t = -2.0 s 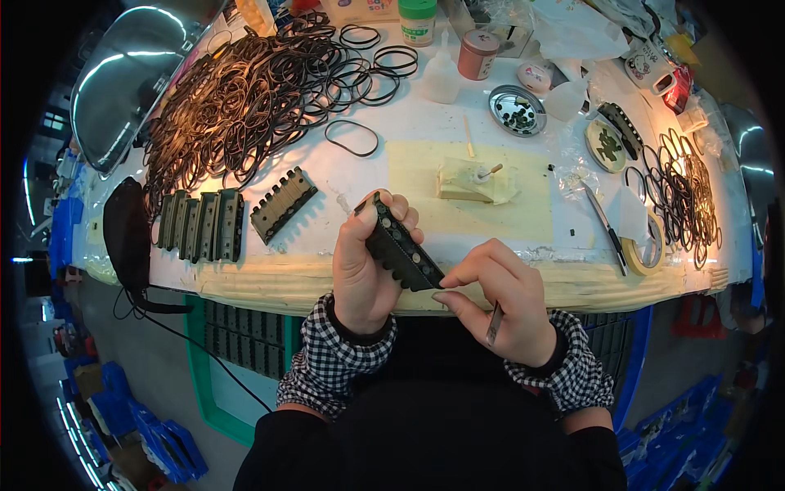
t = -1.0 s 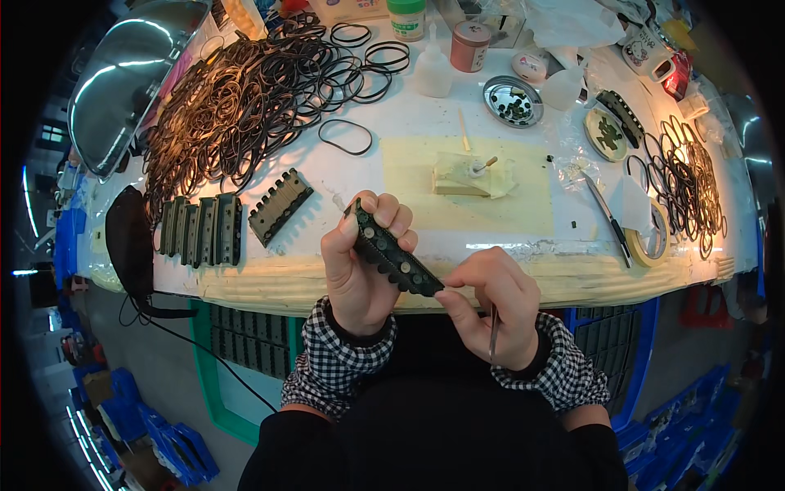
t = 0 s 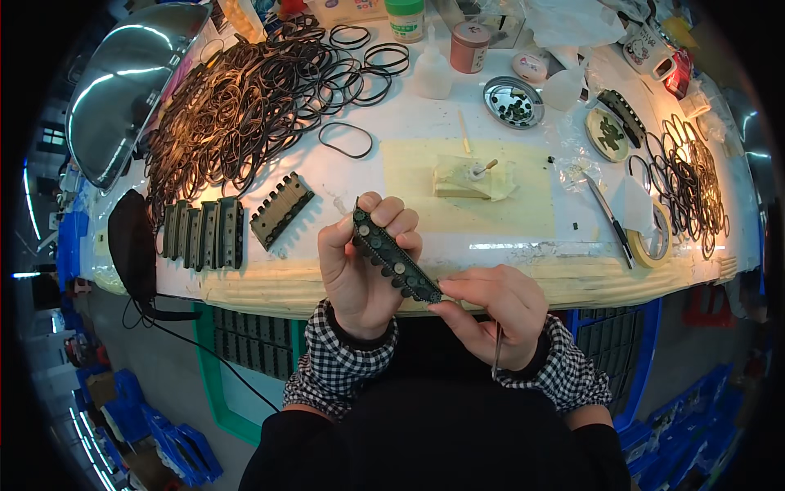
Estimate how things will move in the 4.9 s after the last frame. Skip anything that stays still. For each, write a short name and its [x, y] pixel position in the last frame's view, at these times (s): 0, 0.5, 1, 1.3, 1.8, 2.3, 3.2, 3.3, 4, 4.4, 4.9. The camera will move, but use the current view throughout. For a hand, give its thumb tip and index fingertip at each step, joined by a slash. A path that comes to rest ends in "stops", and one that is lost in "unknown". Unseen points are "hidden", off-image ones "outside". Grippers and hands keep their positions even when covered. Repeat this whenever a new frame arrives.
dark green model tank hull: [394, 255] [390, 262] [398, 270] [396, 273] [378, 265] [389, 273] [419, 282] [420, 281] [426, 283] [424, 284] [431, 280]
metal tweezers: [498, 344] [502, 336] [497, 345] [495, 347] [513, 339] [575, 326] [546, 330] [524, 315] [509, 297] [511, 304] [489, 311]
left hand: [343, 224]/[361, 206] [338, 234]/[365, 221] [340, 240]/[372, 228] [335, 248]/[371, 233] [393, 270]/[392, 249] [415, 282]/[408, 256] [393, 272]/[415, 259] [396, 268]/[419, 256] [397, 264]/[420, 254] [398, 269]/[421, 256] [397, 245]/[421, 247]
right hand: [432, 307]/[448, 287] [438, 304]/[453, 293] [435, 314]/[451, 302] [434, 314]/[450, 302] [448, 310]/[459, 291] outside/[580, 459] [681, 397]/[536, 364] [652, 358]/[503, 306] [464, 310]/[468, 267] [464, 302]/[460, 280] [452, 299]/[457, 274]

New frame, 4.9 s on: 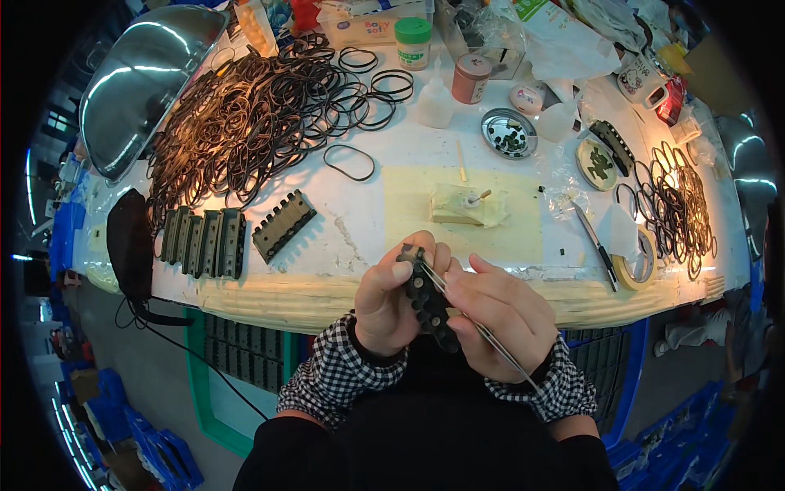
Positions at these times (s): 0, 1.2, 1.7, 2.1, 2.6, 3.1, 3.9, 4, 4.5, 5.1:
metal tweezers: [481, 328] [518, 249] [531, 246] [516, 221] [516, 248] [516, 248] [523, 231] [509, 254] [504, 296] [504, 298]
thin glue applicator stick: [481, 196] [457, 249] [468, 238] [464, 243] [459, 250] [458, 250] [472, 189] stops
left hand: [397, 265]/[418, 268] [403, 265]/[445, 264] [407, 264]/[438, 269] [411, 262]/[432, 271] [405, 266]/[442, 265] [403, 266]/[444, 262] [397, 265]/[421, 264] stops
right hand: [447, 317]/[452, 294] [486, 232]/[476, 228] [501, 218]/[492, 217] [491, 197]/[498, 189] [485, 231]/[477, 230] [483, 233]/[476, 231] [488, 207]/[511, 171] [477, 251]/[499, 205] [451, 295]/[455, 273] [450, 294]/[453, 274]

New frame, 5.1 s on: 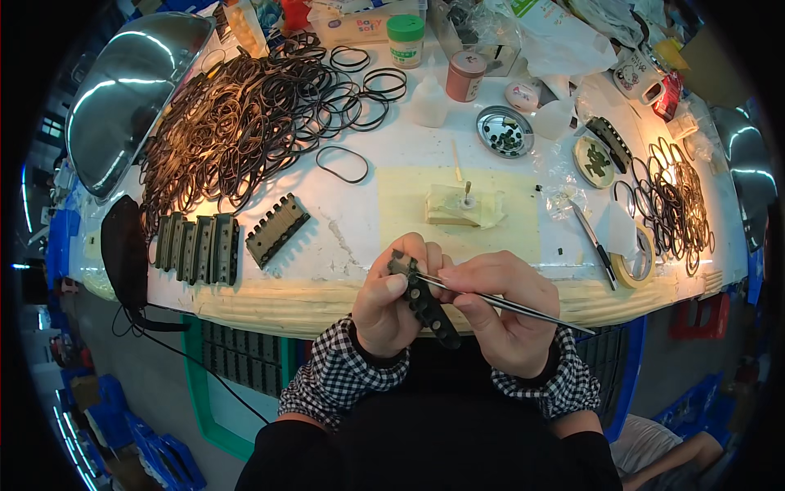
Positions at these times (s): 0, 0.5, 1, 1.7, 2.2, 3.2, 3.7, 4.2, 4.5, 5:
dark green model tank hull: [423, 301] [426, 302] [426, 303] [426, 303] [426, 303] [424, 300] [426, 305] [399, 270] [410, 258] [416, 260]
metal tweezers: [503, 303] [503, 310] [501, 314] [500, 312] [495, 323] [483, 346] [503, 313] [539, 243] [505, 214] [515, 246]
thin glue applicator stick: [467, 191] [467, 191] [467, 191] [467, 191] [467, 191] [467, 191] [467, 191] [467, 191] [468, 188] [455, 249]
left hand: [392, 278]/[415, 273] [394, 277]/[418, 273] [392, 275]/[417, 274] [395, 275]/[416, 273] [394, 273]/[419, 272] [394, 275]/[419, 272] [396, 278]/[420, 274] [428, 278]/[412, 256] [426, 261]/[415, 246] [432, 264]/[419, 246]

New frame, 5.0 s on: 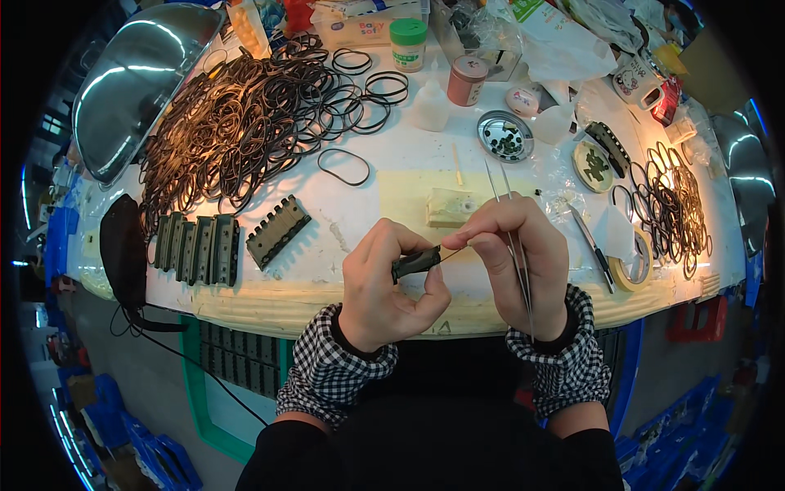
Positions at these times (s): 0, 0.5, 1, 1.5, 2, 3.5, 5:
dark green model tank hull: [416, 263] [406, 264] [395, 266] [415, 295] [407, 283] [429, 311] [409, 299]
metal tweezers: [514, 249] [507, 252] [502, 223] [521, 241] [480, 326] [508, 223] [506, 231]
thin glue applicator stick: [455, 252] [451, 251] [472, 195] [469, 197] [469, 197] [469, 193] [476, 197]
right hand: [463, 237]/[473, 229] [456, 242]/[469, 234] [477, 195]/[487, 187] [487, 208]/[499, 190] [425, 322]/[450, 311] [482, 197]/[489, 188] [482, 202]/[493, 179]

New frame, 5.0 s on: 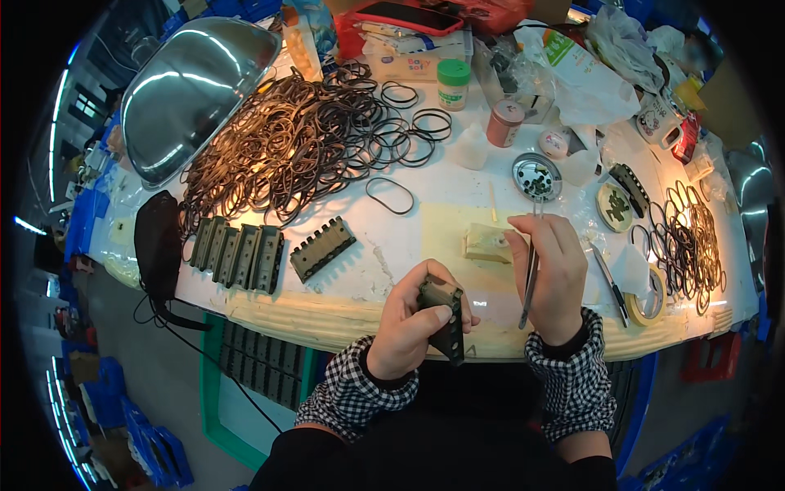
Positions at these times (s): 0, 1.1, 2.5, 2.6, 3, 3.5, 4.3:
dark green model tank hull: [443, 320] [320, 272] [326, 281] [325, 280] [331, 282] [315, 319] [353, 347]
metal tweezers: [532, 265] [269, 154] [371, 211] [370, 211] [390, 239] [434, 300] [495, 276]
black rubber track loop: hidden hidden hidden hidden hidden [372, 293] [414, 312]
left hand: [443, 308]/[446, 289] [284, 262]/[295, 252] [281, 264]/[295, 248] [281, 263]/[296, 248] [286, 264]/[301, 250] [267, 299]/[285, 276] [295, 323]/[322, 292]
right hand: [512, 238]/[524, 217] [288, 141]/[290, 138] [375, 214]/[382, 206] [378, 212]/[384, 203] [386, 203]/[388, 199] [391, 267]/[391, 254] [441, 283]/[421, 283]

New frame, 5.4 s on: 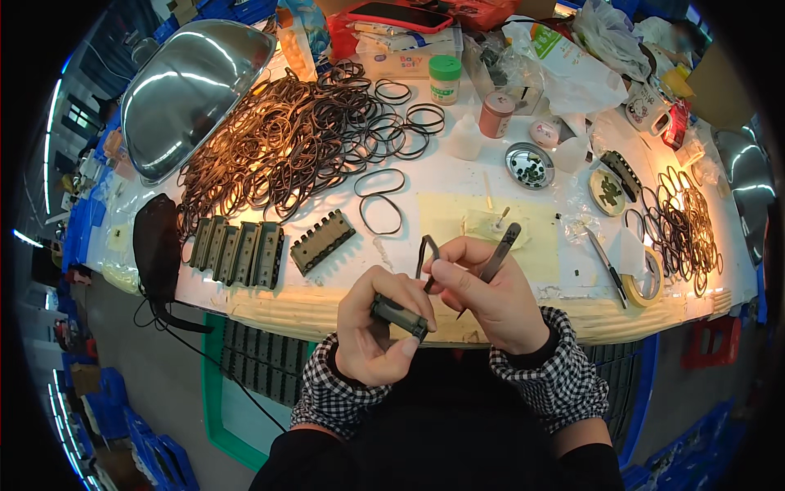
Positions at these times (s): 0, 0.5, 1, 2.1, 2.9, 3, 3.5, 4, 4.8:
dark green model tank hull: [400, 317] [401, 304] [398, 288] [382, 283] [422, 285] [421, 284] [418, 280] [420, 279] [410, 288]
metal tweezers: [491, 266] [534, 280] [530, 281] [521, 279] [507, 289] [501, 292] [501, 285] [474, 314] [429, 357]
black rubber track loop: [428, 263] [474, 263] [474, 268] [470, 263] [440, 262] [442, 263] [449, 265] [456, 264] [425, 263]
left hand: [416, 340]/[408, 306] [370, 272]/[392, 262] [394, 272]/[395, 256] [336, 253]/[400, 227] [443, 295]/[414, 234] [443, 294]/[412, 232] [451, 299]/[401, 227] [449, 298]/[407, 231] [394, 262]/[410, 231]
right hand: [443, 260]/[433, 268] [483, 265]/[475, 266] [481, 270]/[473, 267] [497, 258]/[481, 259] [444, 286]/[447, 278] [443, 289]/[446, 281] [446, 282]/[448, 276] [448, 287]/[457, 282] [437, 314]/[417, 280]

